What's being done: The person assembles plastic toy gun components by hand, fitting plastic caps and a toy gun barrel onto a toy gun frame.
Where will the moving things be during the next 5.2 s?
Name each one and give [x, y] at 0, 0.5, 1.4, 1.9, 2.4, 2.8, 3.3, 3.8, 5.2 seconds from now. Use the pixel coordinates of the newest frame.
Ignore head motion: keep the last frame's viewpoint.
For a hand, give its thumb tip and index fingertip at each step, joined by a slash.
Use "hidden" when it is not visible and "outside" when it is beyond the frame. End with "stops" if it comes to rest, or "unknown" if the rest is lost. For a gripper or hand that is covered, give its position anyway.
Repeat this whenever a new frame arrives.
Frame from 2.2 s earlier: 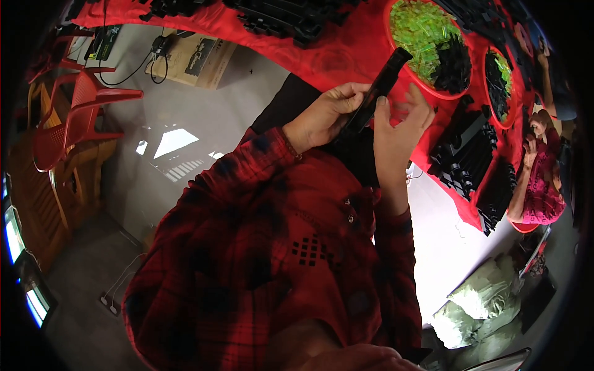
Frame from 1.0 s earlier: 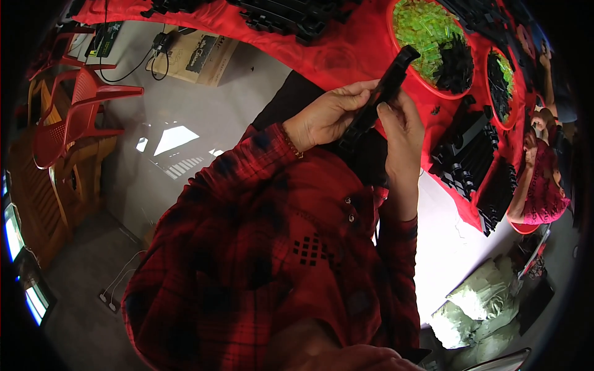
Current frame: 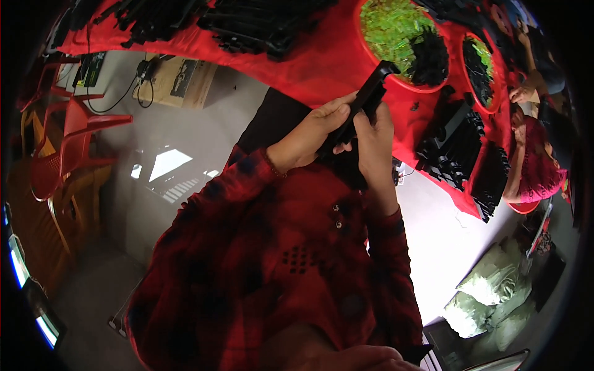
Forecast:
left hand: [347, 104]/[362, 97] [346, 101]/[364, 98] [343, 99]/[360, 111] [349, 102]/[366, 101] [351, 111]/[365, 95] [349, 108]/[362, 101] [335, 97]/[345, 106] [347, 111]/[344, 111] [348, 121]/[346, 115]
right hand: [357, 109]/[357, 106] [365, 115]/[363, 101] [366, 127]/[372, 98] [371, 114]/[365, 103] [364, 106]/[363, 103] [360, 120]/[355, 105] [416, 93]/[420, 87] [416, 75]/[414, 63] [415, 78]/[410, 71]

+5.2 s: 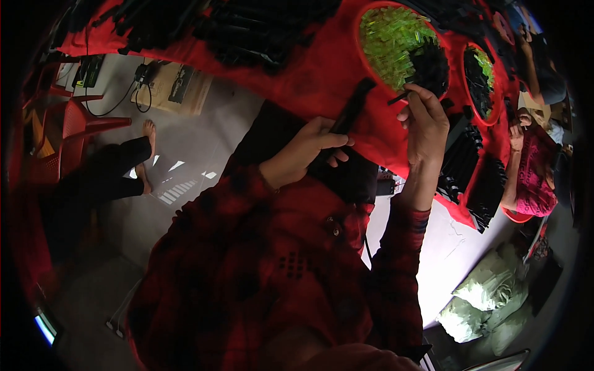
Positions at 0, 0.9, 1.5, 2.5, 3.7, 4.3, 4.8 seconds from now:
long black plastic toy gun frame: [343, 126] [343, 113] [344, 109] [345, 107] [341, 116] [340, 126] [338, 127]
small thin black plastic piece: [399, 97] [376, 115] [374, 121] [373, 123] [372, 122] [355, 120] hidden
left hand: [343, 137]/[341, 130] [349, 138]/[344, 122] [349, 137]/[341, 117] [351, 138]/[343, 119] [333, 114]/[347, 118] [325, 119]/[345, 125] [326, 118]/[342, 127]
right hand: [412, 93]/[407, 85] [383, 115]/[383, 101] [387, 122]/[386, 111] [376, 123]/[385, 105] [386, 128]/[383, 128] [369, 114]/[369, 112] [346, 115]/[347, 114]

